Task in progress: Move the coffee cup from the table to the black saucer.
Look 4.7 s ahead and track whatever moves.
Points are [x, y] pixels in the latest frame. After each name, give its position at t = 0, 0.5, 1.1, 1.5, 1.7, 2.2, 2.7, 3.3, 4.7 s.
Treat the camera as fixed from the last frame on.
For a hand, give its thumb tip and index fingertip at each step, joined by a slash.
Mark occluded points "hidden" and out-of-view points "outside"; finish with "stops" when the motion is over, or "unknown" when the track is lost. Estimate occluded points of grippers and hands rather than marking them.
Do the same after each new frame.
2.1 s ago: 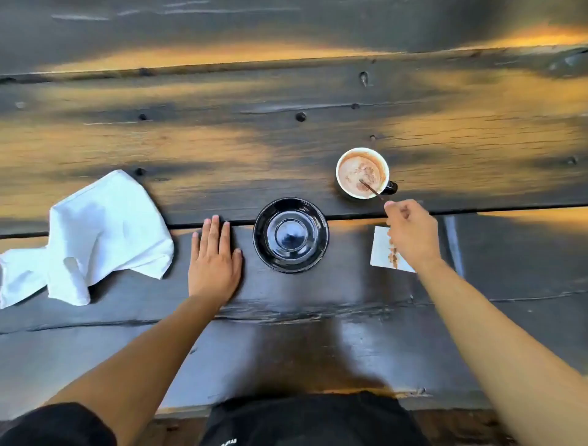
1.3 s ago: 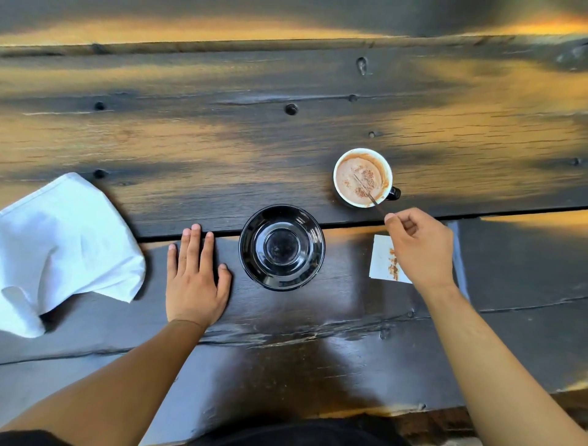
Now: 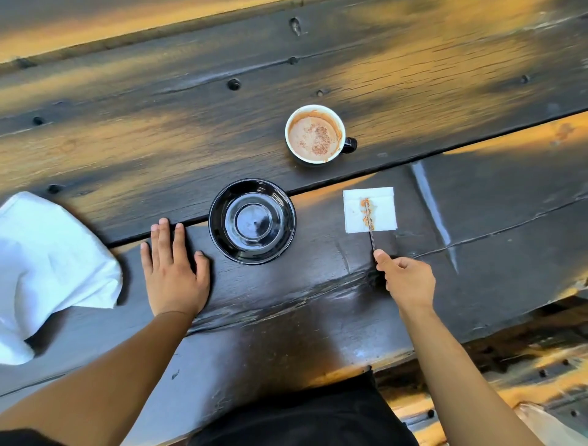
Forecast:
black and white coffee cup: [315, 135] [315, 135] [315, 133] [312, 136] [306, 140] [270, 181] [254, 214] [249, 216] [252, 220]
right hand: [380, 248]/[379, 272] [367, 158]/[357, 159] [347, 130]/[347, 149] [344, 136]/[350, 155] [339, 143]/[346, 162] [305, 177]/[318, 196] [289, 201]/[306, 222] [285, 204]/[293, 223] [301, 193]/[291, 189]

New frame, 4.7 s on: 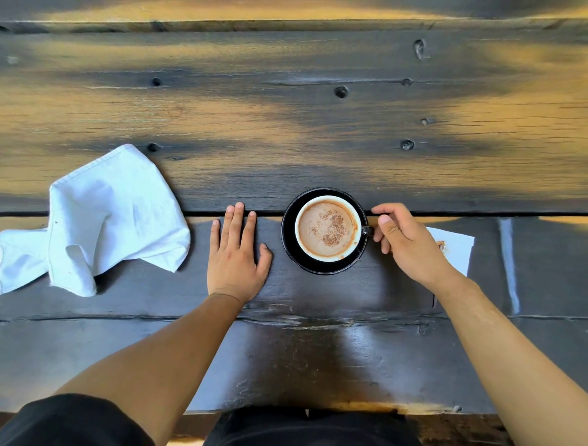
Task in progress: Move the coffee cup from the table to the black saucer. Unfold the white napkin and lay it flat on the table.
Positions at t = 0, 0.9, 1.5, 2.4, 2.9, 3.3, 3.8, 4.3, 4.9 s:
white cloth napkin: [107, 219] [107, 219] [107, 219] [107, 219] [107, 219] [107, 219] [107, 225] [120, 231] [59, 249]
left hand: [259, 245]/[247, 214] [239, 368]/[241, 349] outside [30, 409]/[21, 431] outside outside [32, 265]/[36, 252] [46, 255]/[32, 261] outside
right hand: [383, 218]/[373, 210] [350, 362]/[342, 361] [338, 414]/[332, 422] [225, 393]/[221, 410] [172, 366]/[171, 376] [134, 309]/[130, 318] [106, 179]/[100, 157] [125, 176]/[125, 174] [114, 201]/[131, 211]

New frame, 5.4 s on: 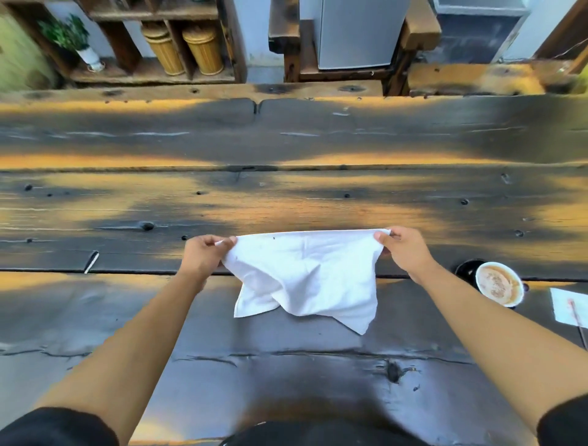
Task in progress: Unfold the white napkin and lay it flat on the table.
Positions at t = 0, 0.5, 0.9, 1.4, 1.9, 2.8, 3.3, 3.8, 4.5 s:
white cloth napkin: [307, 275] [300, 168] [300, 183] [295, 270] [299, 287] [301, 283] stops
left hand: [233, 239]/[230, 246] [196, 89]/[198, 103] [200, 197]/[209, 204] [224, 340]/[223, 334] [218, 370]/[215, 375] [251, 239]/[250, 226] [254, 238]/[247, 220] stops
right hand: [377, 234]/[382, 247] [411, 90]/[407, 100] [398, 202]/[395, 201] [374, 338]/[374, 332] [376, 365]/[380, 375] [257, 234]/[260, 222] [270, 234]/[280, 217] [329, 230]/[345, 215] [328, 233]/[343, 216]

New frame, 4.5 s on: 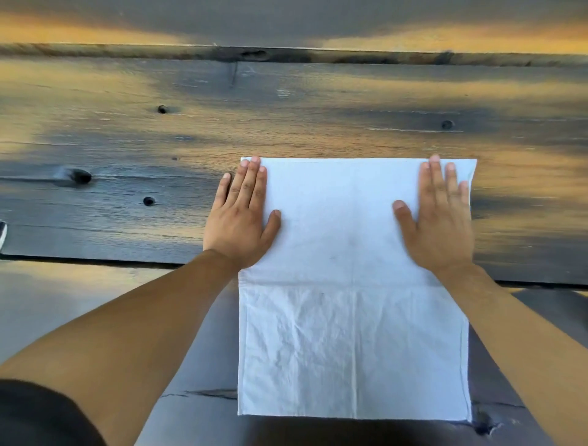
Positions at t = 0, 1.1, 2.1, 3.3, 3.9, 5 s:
white cloth napkin: [356, 287] [353, 290] [357, 291] [361, 299] stops
left hand: [275, 209]/[258, 166] [263, 276]/[250, 239] [261, 277]/[254, 239] [266, 354]/[261, 315] [271, 355]/[258, 315] [272, 355]/[259, 314]
right hand: [404, 201]/[434, 167] [270, 271]/[280, 234] [265, 277]/[271, 244] [274, 347]/[284, 308] [402, 348]/[427, 310] [413, 344]/[431, 306]

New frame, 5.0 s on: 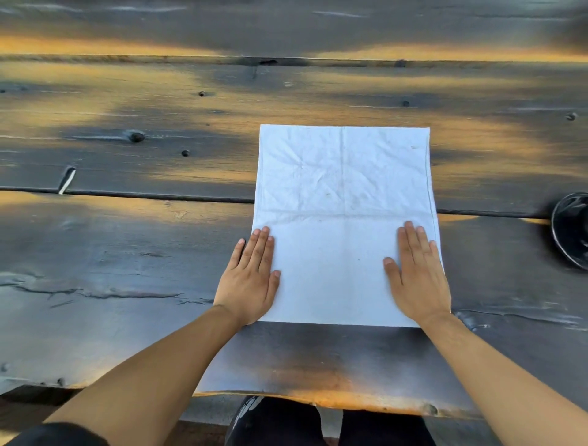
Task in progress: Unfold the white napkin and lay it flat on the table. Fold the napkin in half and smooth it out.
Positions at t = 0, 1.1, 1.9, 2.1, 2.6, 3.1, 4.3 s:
white cloth napkin: [345, 220] [347, 219] [354, 221] [355, 220] [353, 202] [353, 175] [346, 166]
left hand: [275, 268]/[265, 236] [235, 317]/[248, 304] [248, 297]/[250, 301] [245, 297]/[249, 303] [240, 235]/[244, 241] [254, 149]/[256, 152] [257, 126]/[256, 122]
right hand: [392, 258]/[405, 230] [448, 326]/[449, 313] [464, 321]/[450, 317] [482, 339]/[456, 313] [466, 248]/[460, 243] [448, 154]/[446, 157] [423, 130]/[428, 124]

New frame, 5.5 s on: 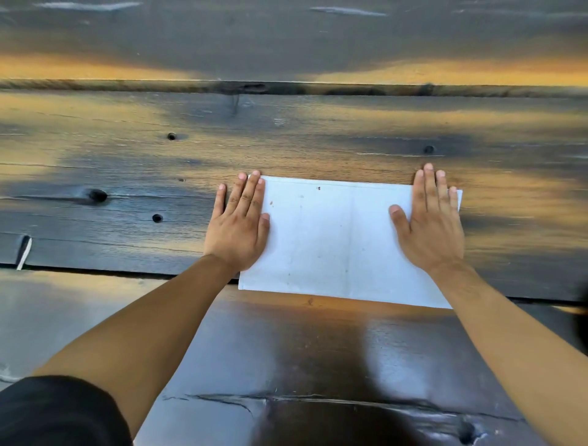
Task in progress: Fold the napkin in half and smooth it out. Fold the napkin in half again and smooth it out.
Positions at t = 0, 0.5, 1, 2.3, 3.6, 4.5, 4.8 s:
white cloth napkin: [349, 241] [351, 238] [349, 240] [347, 241] [345, 239] [303, 294] [286, 313]
left hand: [263, 212]/[256, 179] [262, 212]/[257, 180] [264, 213]/[257, 180] [269, 271]/[260, 235] [302, 295]/[305, 268] [316, 386]/[320, 377] [254, 388]/[262, 392]
right hand: [399, 204]/[426, 175] [278, 210]/[286, 178] [401, 200]/[429, 174] [382, 257]/[409, 228] [439, 295]/[453, 276] [373, 365]/[366, 354] [382, 359]/[381, 360]

